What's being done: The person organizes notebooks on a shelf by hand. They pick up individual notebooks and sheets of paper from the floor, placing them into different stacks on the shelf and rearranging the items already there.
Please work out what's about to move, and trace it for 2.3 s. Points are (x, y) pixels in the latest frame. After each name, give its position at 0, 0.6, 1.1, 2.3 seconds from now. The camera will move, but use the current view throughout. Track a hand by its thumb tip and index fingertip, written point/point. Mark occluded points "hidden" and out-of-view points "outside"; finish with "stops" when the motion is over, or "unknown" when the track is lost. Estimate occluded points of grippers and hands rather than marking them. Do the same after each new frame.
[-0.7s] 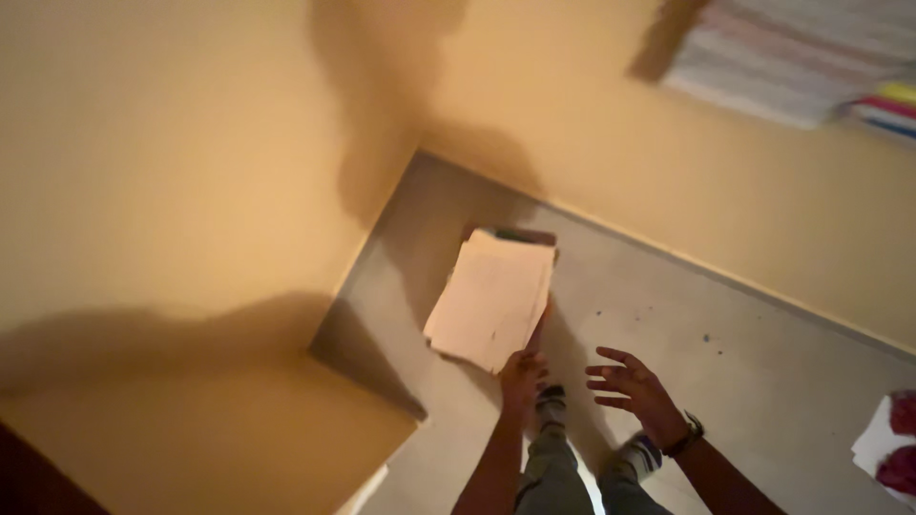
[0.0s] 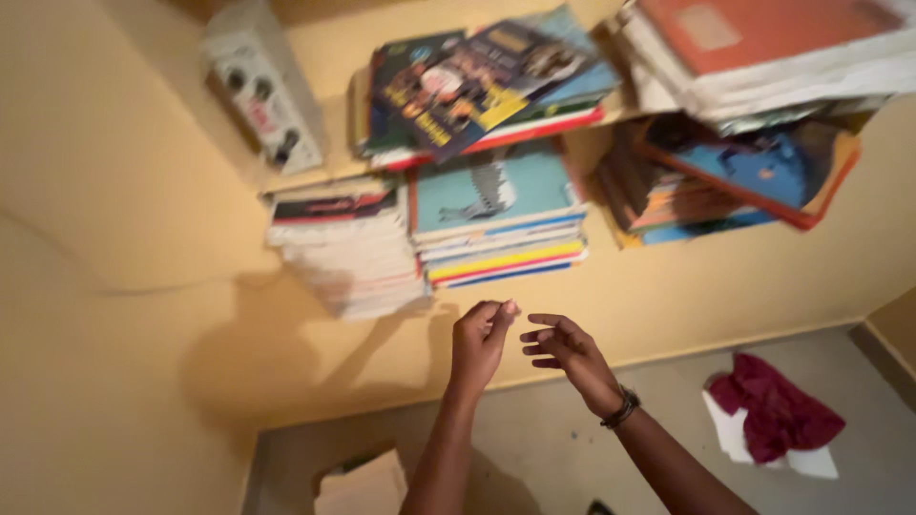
dark blue magazine with yellow lettering: (479, 82) (486, 61) (511, 73) (503, 216)
left hand: (512, 305)/(514, 310) (514, 118)/(509, 85) (491, 130)/(511, 113) (461, 250)/(445, 232)
right hand: (544, 334)/(531, 319) (610, 296)/(593, 284) (617, 245)/(576, 244) (555, 206)/(538, 202)

